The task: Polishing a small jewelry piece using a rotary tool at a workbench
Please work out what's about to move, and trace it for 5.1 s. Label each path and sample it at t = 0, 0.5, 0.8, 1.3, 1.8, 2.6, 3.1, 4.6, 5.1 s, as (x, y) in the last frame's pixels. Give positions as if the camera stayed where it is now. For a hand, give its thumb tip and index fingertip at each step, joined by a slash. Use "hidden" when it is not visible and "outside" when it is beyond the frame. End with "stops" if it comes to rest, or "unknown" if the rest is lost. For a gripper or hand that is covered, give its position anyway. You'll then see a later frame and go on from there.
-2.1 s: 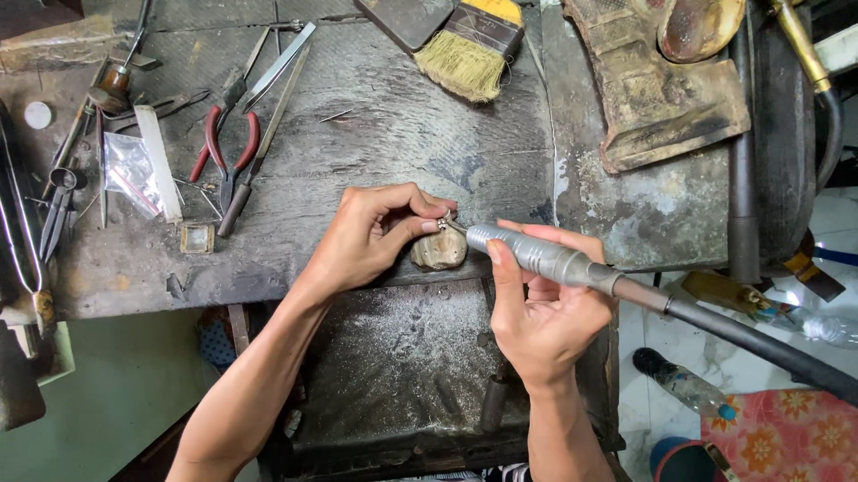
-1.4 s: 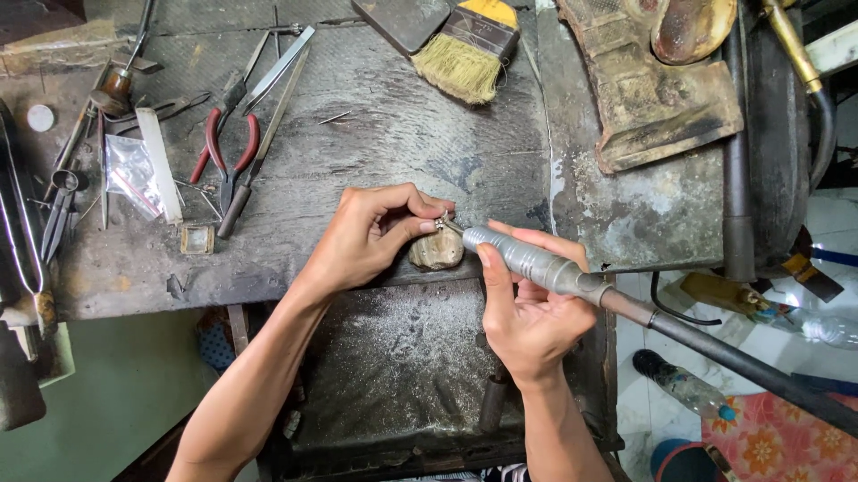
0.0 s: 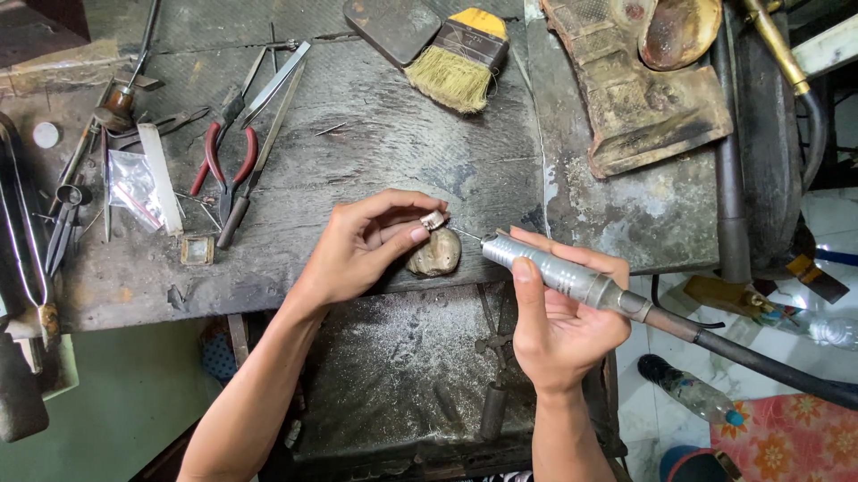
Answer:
silver rotary tool handpiece: (560, 274) (561, 266) (563, 261) (548, 259) (537, 266) (522, 269) (519, 270) (552, 274) (566, 279)
small silver ring: (433, 220) (418, 215) (417, 216) (428, 221) (434, 226) (435, 227) (435, 228) (432, 224) (412, 209)
left hand: (426, 233)/(436, 207) (405, 207)/(417, 206) (406, 206)/(415, 210) (427, 232)/(433, 198) (429, 236)/(426, 232) (431, 234)/(418, 241) (432, 235)/(418, 240) (425, 232)/(438, 210) (397, 201)/(408, 199)
right hand: (521, 263)/(558, 254) (522, 259)/(565, 249) (533, 256)/(579, 241) (526, 259)/(555, 243) (510, 264)/(544, 250) (482, 261)/(506, 243) (475, 259)/(495, 242) (509, 264)/(545, 247) (527, 267)/(561, 252)

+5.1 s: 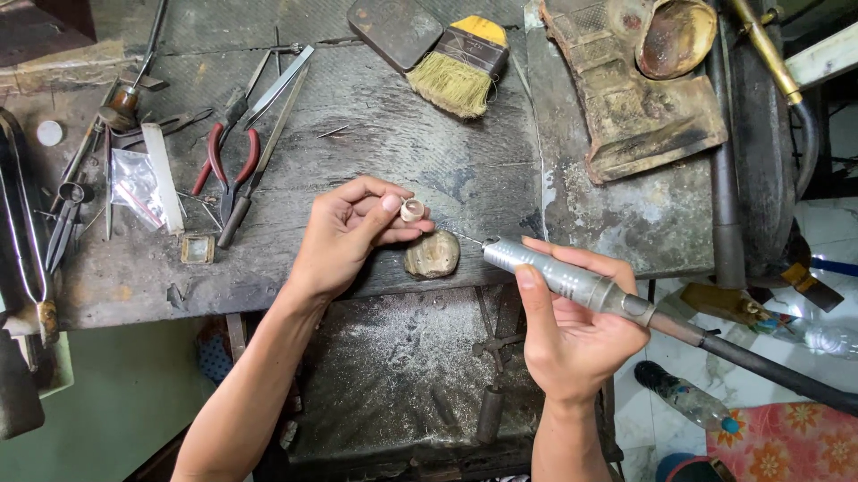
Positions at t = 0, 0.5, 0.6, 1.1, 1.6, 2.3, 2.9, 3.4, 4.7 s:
silver rotary tool handpiece: (563, 280) (571, 297) (574, 298) (573, 295) (555, 299) (496, 314) (554, 287) (573, 268) (533, 276)
small silver ring: (412, 210) (388, 222) (365, 224) (349, 227) (349, 227) (349, 227) (349, 227) (426, 229) (434, 230)
flat white strip: (162, 177) (162, 177) (162, 177) (162, 177) (158, 175) (360, 279) (184, 181) stops
left hand: (397, 202)/(408, 200) (389, 234)/(386, 219) (377, 236)/(372, 212) (380, 317)/(373, 300) (169, 193)/(151, 187) (340, 309)/(357, 277) (316, 252)/(303, 217) (441, 248)/(435, 211) (429, 238)/(435, 227)
right hand: (524, 268)/(559, 254) (536, 289)/(566, 276) (538, 290)/(568, 276) (539, 286)/(567, 275) (521, 297)/(550, 280) (471, 317)/(497, 293) (531, 292)/(565, 273) (551, 269)/(591, 253) (509, 274)/(544, 263)

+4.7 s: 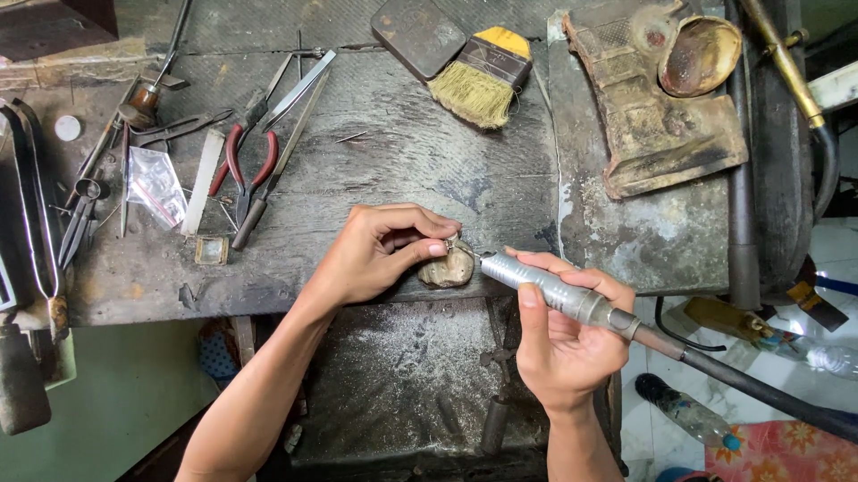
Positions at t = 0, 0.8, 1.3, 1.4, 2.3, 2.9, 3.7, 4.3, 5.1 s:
silver rotary tool handpiece: (555, 293) (556, 295) (574, 290) (572, 291) (556, 288) stops
right hand: (530, 290)/(566, 280) (532, 290)/(569, 281) (561, 286)/(601, 287) (551, 285)/(597, 284) (532, 284)/(573, 278) (532, 285)/(570, 279) (531, 284)/(572, 279) (532, 284)/(572, 279) (514, 280)/(546, 263)

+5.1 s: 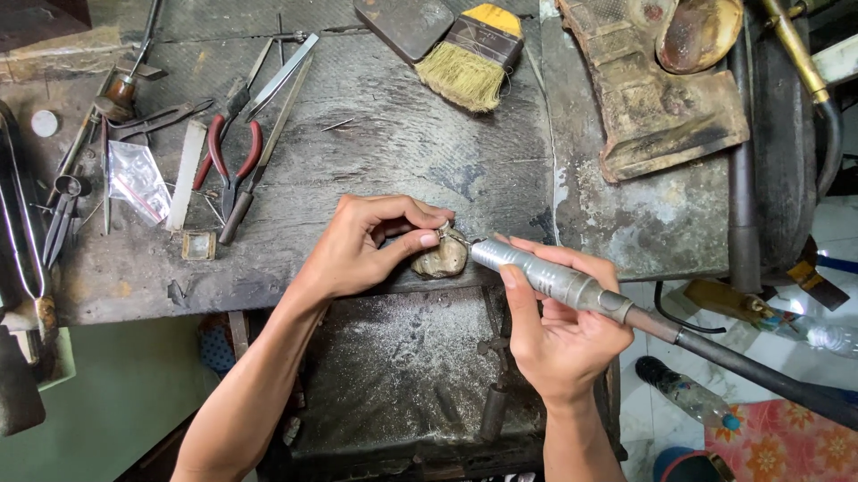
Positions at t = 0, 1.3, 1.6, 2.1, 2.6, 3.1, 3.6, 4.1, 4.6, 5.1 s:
silver rotary tool handpiece: (547, 277) (541, 282) (540, 288) (541, 285) (540, 277) (595, 292) (580, 289) (557, 280) (549, 271) (539, 274)
right hand: (506, 270)/(539, 252) (497, 271)/(526, 254) (499, 279)/(532, 261) (497, 271)/(529, 258) (497, 265)/(528, 248) (563, 274)/(598, 268) (545, 278)/(583, 267) (527, 278)/(564, 264) (518, 267)/(554, 254) (494, 265)/(527, 247)

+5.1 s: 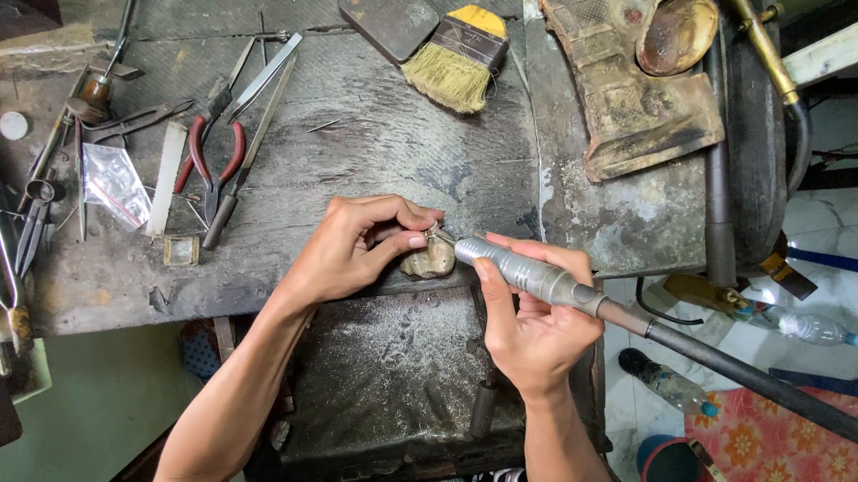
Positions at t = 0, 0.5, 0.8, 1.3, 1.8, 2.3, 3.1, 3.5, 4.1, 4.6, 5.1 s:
silver rotary tool handpiece: (526, 273) (527, 275) (558, 287) (538, 280) (535, 279) (531, 269) (525, 273) (522, 280) (558, 281) (551, 286) (536, 286)
left hand: (425, 236)/(421, 239) (427, 238)/(422, 239) (425, 238)/(425, 234) (422, 240)/(425, 232) (423, 241)/(426, 233) (426, 240)/(425, 238) (425, 241)/(420, 241) (426, 240)/(419, 243) (422, 240)/(425, 234) (425, 239)/(431, 218) (428, 241)/(430, 231)
right hand: (482, 266)/(514, 248) (480, 266)/(513, 248) (517, 273)/(550, 263) (501, 272)/(535, 259) (498, 270)/(534, 259) (487, 265)/(520, 249) (476, 264)/(507, 246) (473, 268)/(502, 247) (508, 268)/(547, 250) (517, 282)/(552, 270) (503, 281)/(542, 270)

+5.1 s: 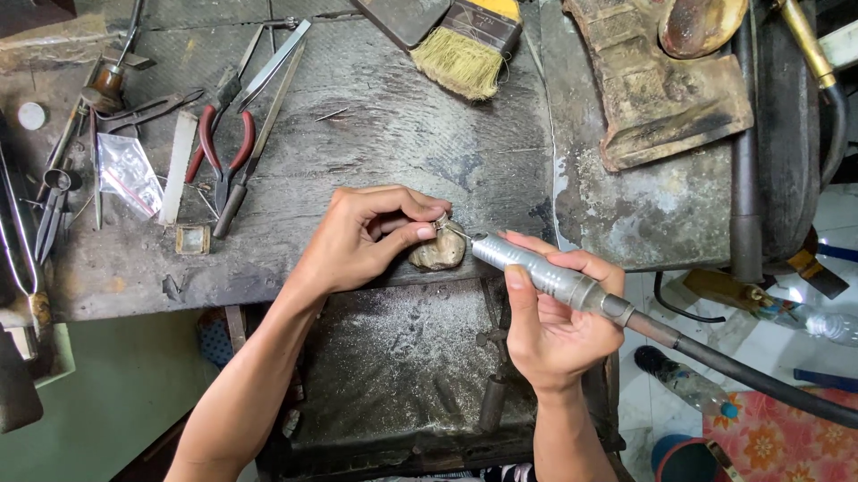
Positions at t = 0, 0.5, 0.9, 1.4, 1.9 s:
silver rotary tool handpiece: (547, 277) (541, 269) (539, 258) (581, 279) (595, 278)
left hand: (436, 231)/(438, 221) (435, 230)/(434, 228) (434, 230)/(435, 227) (432, 229)/(435, 224) (426, 227)/(434, 198)
right hand: (512, 273)/(553, 262) (496, 265)/(540, 253) (489, 255)/(527, 238) (538, 269)/(581, 257) (556, 268)/(599, 260)

